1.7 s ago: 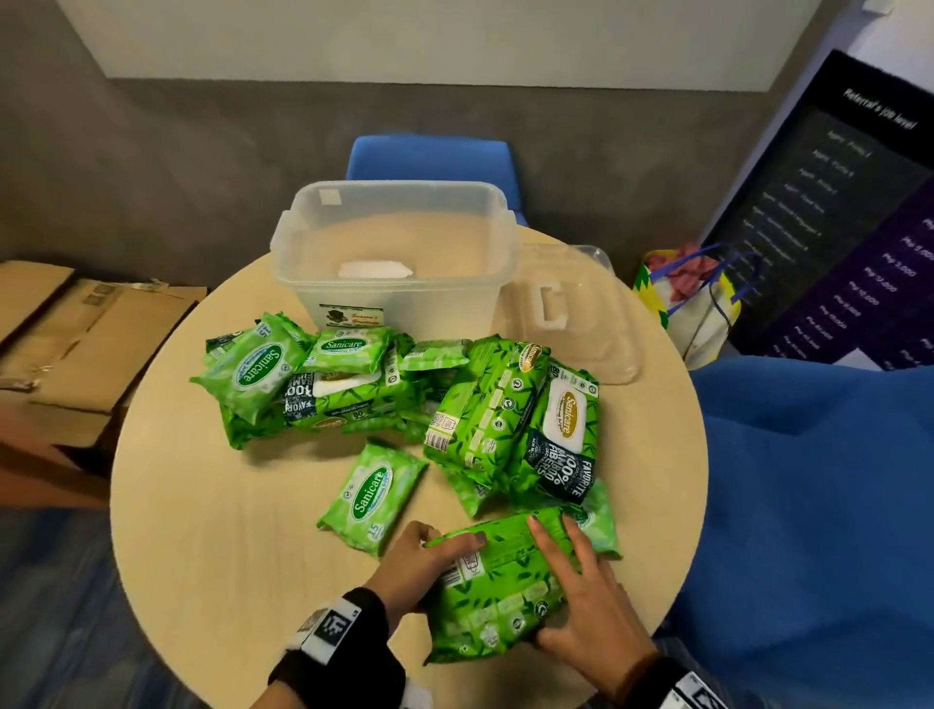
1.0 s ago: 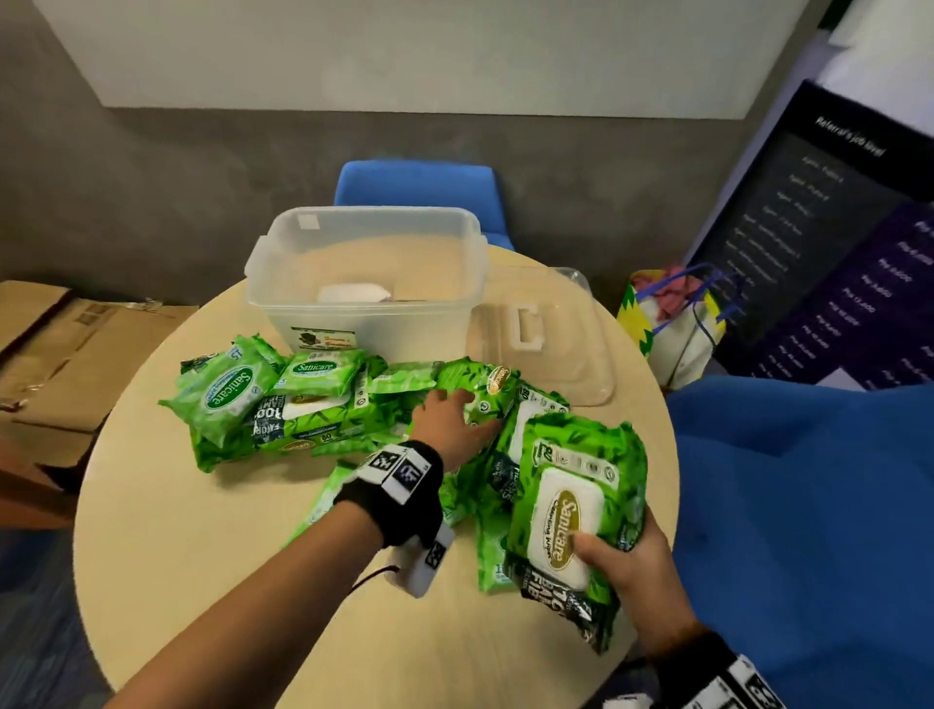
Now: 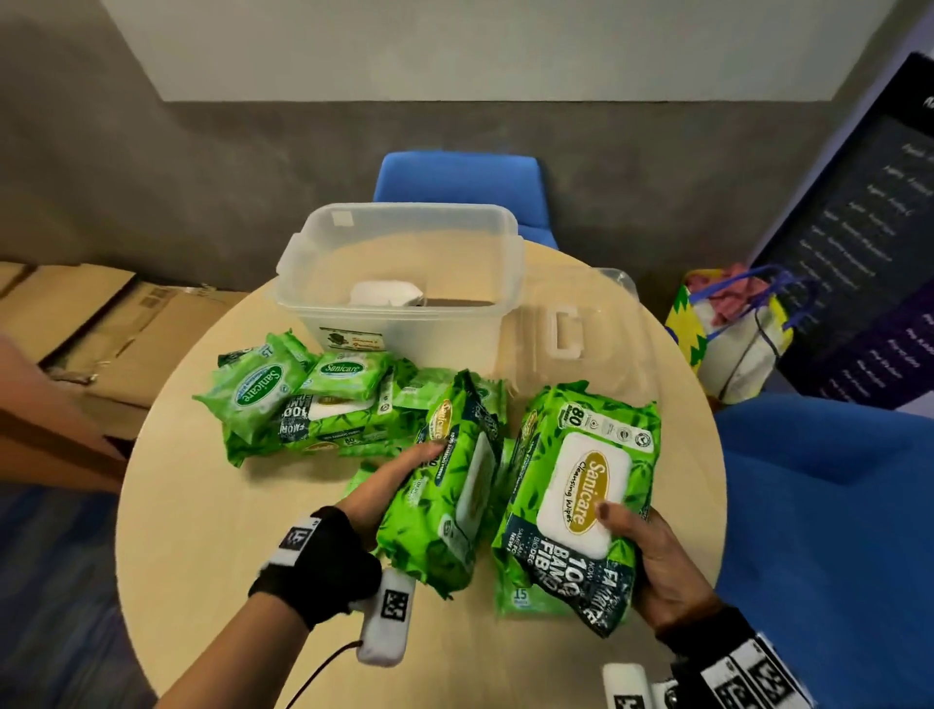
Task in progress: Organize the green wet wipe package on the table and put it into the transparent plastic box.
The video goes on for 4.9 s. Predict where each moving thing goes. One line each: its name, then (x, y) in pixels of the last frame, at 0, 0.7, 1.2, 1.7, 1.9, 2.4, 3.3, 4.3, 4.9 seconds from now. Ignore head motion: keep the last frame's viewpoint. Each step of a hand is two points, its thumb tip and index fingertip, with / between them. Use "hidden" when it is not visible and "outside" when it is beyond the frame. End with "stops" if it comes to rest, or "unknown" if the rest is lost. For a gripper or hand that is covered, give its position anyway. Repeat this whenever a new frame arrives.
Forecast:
large green wet wipe pack: (581, 501) (513, 501) (515, 238) (435, 241) (438, 277) (463, 305) (451, 311) (470, 301) (470, 301)
large green wet wipe pack: (444, 482) (404, 533) (397, 468) stops
large green wet wipe pack: (561, 445) (561, 445) (561, 445) (561, 445) (561, 445) (561, 445) (561, 445) (558, 475) (559, 465)
transparent plastic box: (401, 282) (401, 282) (401, 282) (382, 291) (382, 294) (378, 284) (378, 284) (380, 292) (380, 292)
left hand: (449, 447)/(466, 458) (367, 495)/(373, 488) (387, 338)/(373, 308) (365, 326)/(367, 328) (364, 332)/(371, 326) (357, 328)/(366, 334) (358, 329)/(367, 334) (553, 432)/(529, 422) (558, 439)/(536, 443)
right hand: (602, 538)/(569, 483) (501, 527)/(505, 473) (499, 236)/(510, 209) (411, 229)/(454, 216) (412, 272)/(443, 264) (434, 311)/(477, 298) (455, 287)/(461, 285) (564, 472)/(576, 471) (558, 473)/(559, 472)

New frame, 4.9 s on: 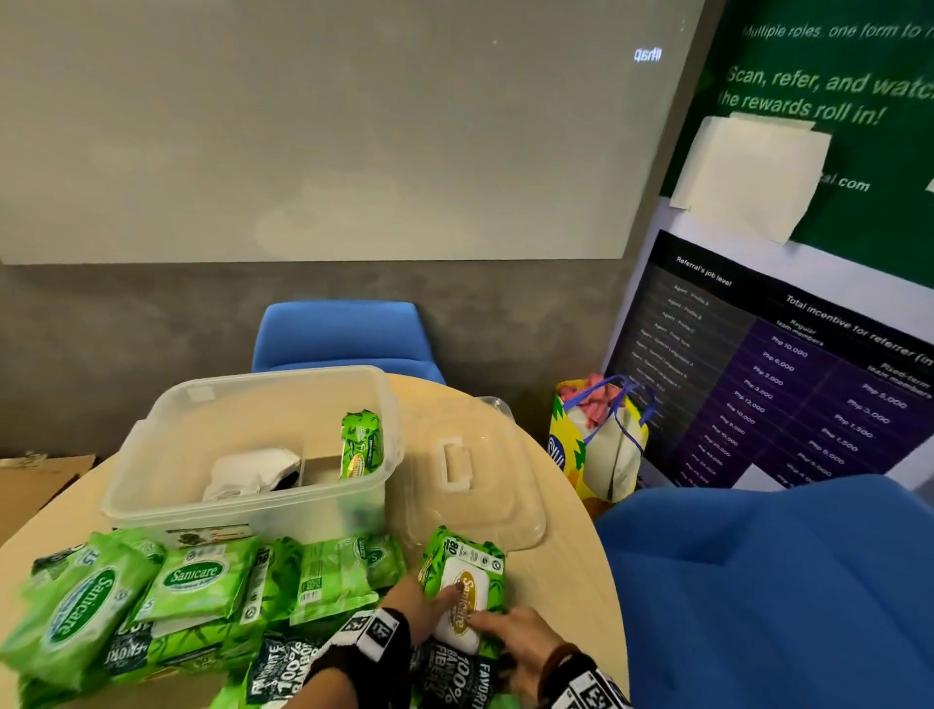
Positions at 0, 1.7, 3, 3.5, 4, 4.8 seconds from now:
large green wet wipe pack: (280, 672) (280, 672) (280, 672) (280, 672) outside (153, 622)
large green wet wipe pack: (463, 614) (336, 435) (335, 458) (263, 460) stops
transparent plastic box: (255, 456) (239, 443) (228, 449) (205, 465) stops
left hand: (455, 587)/(435, 595) (289, 549)/(257, 531) (274, 499)/(261, 489) (86, 543)/(74, 541) outside (112, 696)/(149, 553)
right hand: (458, 629)/(460, 626) (295, 436)/(296, 424) (283, 435)/(309, 427) (257, 489)/(294, 506) outside (157, 684)/(176, 556)

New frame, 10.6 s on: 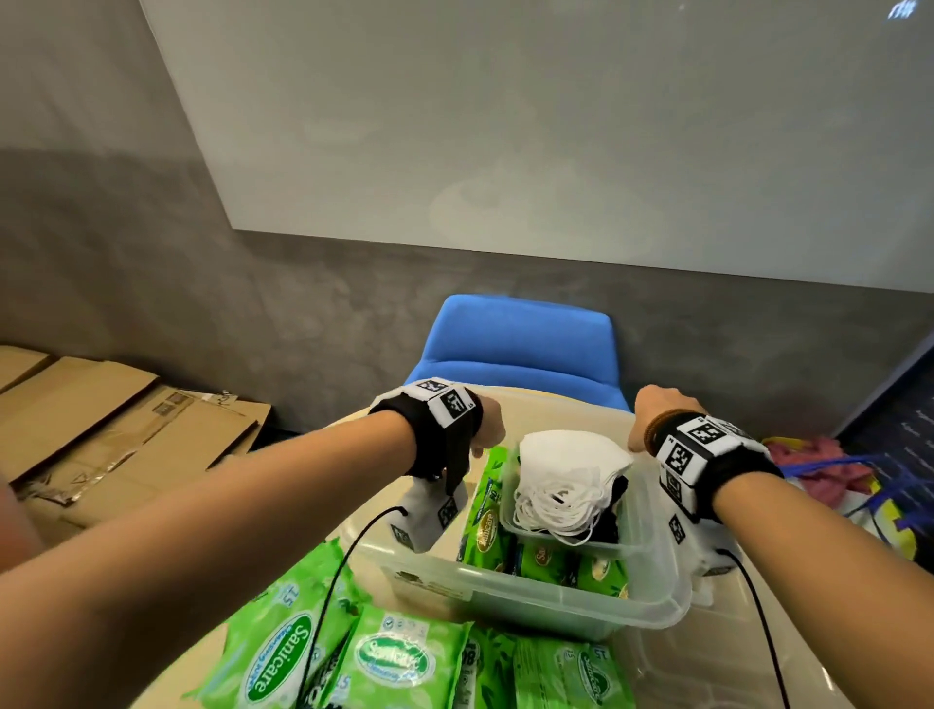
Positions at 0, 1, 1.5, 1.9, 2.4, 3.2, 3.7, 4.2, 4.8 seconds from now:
large green wet wipe pack: hidden (264, 614) (251, 624) (252, 651) (149, 660) (381, 495) (403, 478) (420, 508) (416, 525)
small light green wipe pack: (280, 651) (258, 678) (274, 684) outside outside outside stops
transparent plastic box: (525, 519) (450, 559) (450, 559) (450, 559) (450, 559) (450, 559) (514, 515) (506, 521) (500, 509)
left hand: (485, 436)/(484, 458) (236, 574)/(249, 623) (251, 627)/(258, 647) (251, 674)/(239, 690) outside/(147, 632) (330, 436)/(380, 329) (377, 522)/(364, 497) (364, 549)/(355, 513) (362, 545)/(355, 509)
right hand: (642, 433)/(649, 421) (237, 690)/(231, 598) (266, 687)/(275, 578) outside outside (361, 508)/(408, 371) (403, 442)/(396, 440) (407, 507)/(423, 497) (409, 497)/(418, 485)

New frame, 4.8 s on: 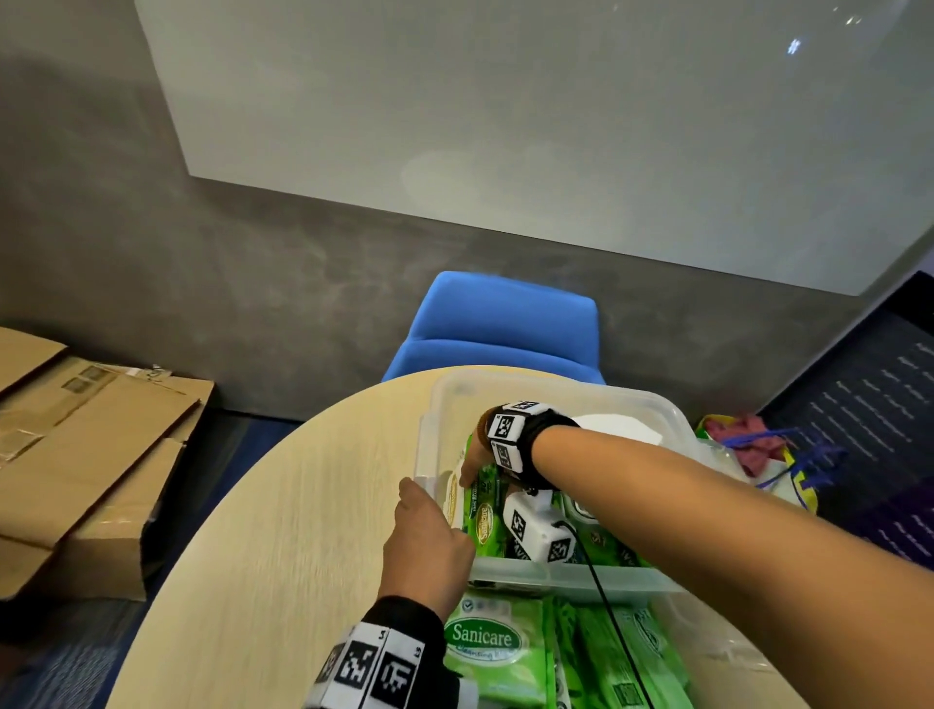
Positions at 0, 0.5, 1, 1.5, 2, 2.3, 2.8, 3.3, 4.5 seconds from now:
large green wet wipe pack: (479, 504) (476, 514) (481, 505) (482, 520) (487, 479) stops
transparent plastic box: (562, 485) (571, 483) (568, 485) (570, 487) (562, 503) (564, 503) (587, 516) stops
left hand: (446, 527)/(426, 491) (444, 530)/(427, 496) (443, 529)/(426, 498) (444, 531)/(427, 499) (442, 539)/(412, 508) (446, 541)/(413, 522) outside outside outside
right hand: (473, 478)/(472, 464) (488, 489)/(476, 459) (465, 467)/(481, 445) (484, 474)/(472, 450) (508, 429)/(545, 432) (869, 665)/(863, 669) outside outside outside

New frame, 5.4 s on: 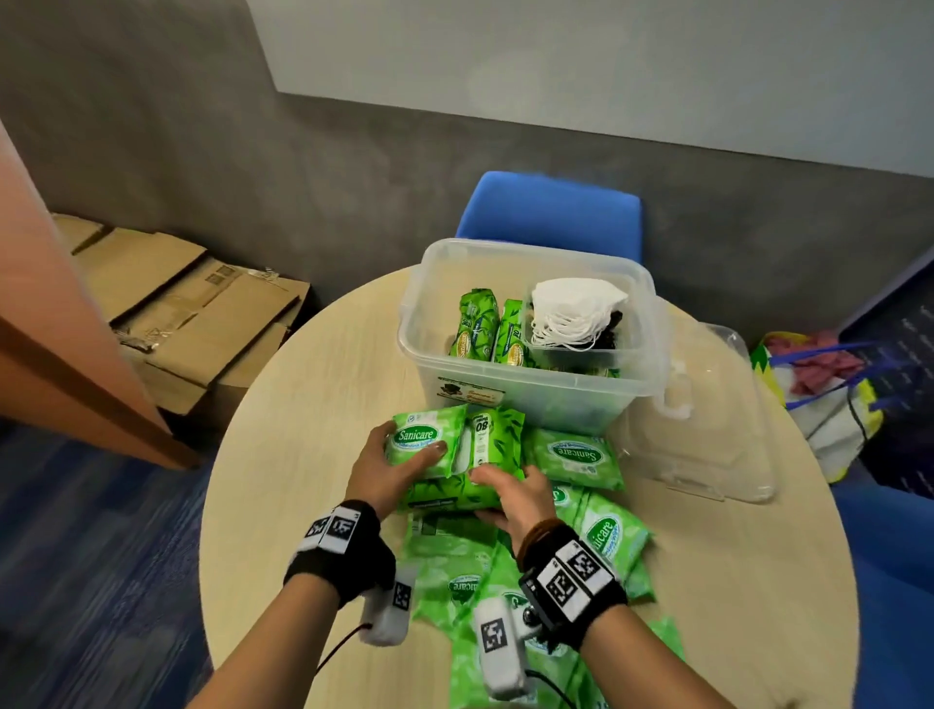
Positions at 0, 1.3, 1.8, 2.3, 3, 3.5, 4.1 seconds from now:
large green wet wipe pack: (470, 462) (618, 270) (605, 177) (588, 192) (470, 284) (455, 293) (449, 292)
small light green wipe pack: (423, 439) (397, 489) stops
left hand: (442, 448)/(399, 421) (526, 270)/(539, 309) (499, 312)/(489, 309) (479, 265)/(480, 269) (497, 304)/(474, 293) (472, 309)/(441, 302) (453, 338)/(445, 285)
right hand: (467, 474)/(523, 465) (645, 247)/(684, 211) (610, 150)/(664, 118) (592, 166)/(628, 142) (457, 253)/(481, 258) (444, 271)/(465, 276) (473, 262)/(483, 271)

